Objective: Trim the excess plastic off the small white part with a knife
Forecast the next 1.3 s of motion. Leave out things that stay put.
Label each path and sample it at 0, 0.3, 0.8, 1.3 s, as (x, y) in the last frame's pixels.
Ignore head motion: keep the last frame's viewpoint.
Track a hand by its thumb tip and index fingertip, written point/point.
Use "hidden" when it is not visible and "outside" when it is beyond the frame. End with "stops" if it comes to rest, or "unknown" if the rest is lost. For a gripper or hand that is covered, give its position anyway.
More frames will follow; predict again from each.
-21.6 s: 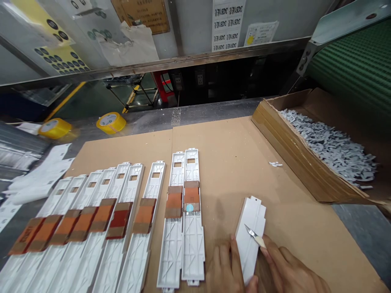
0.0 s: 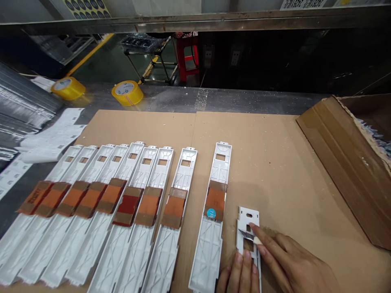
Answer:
craft knife: (257, 240) (270, 238) (267, 237) (266, 236)
right hand: (266, 248)/(253, 226) (278, 256)/(273, 241) (273, 254)/(269, 240) (272, 249)/(272, 239)

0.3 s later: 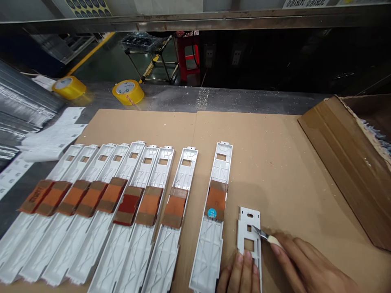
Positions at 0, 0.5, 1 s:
right hand: (280, 257)/(274, 242) (274, 254)/(270, 240) (273, 249)/(272, 239)

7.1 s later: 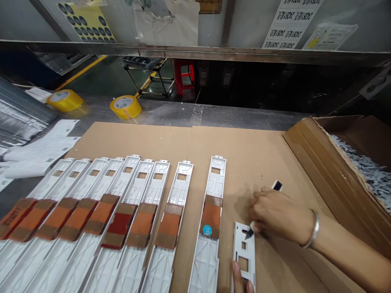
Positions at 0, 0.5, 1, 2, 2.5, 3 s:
craft knife: (263, 212) (291, 222) (288, 258) hidden hidden hidden
right hand: (255, 220)/(263, 226) (269, 230)/(280, 236) (293, 275)/(288, 249) unknown

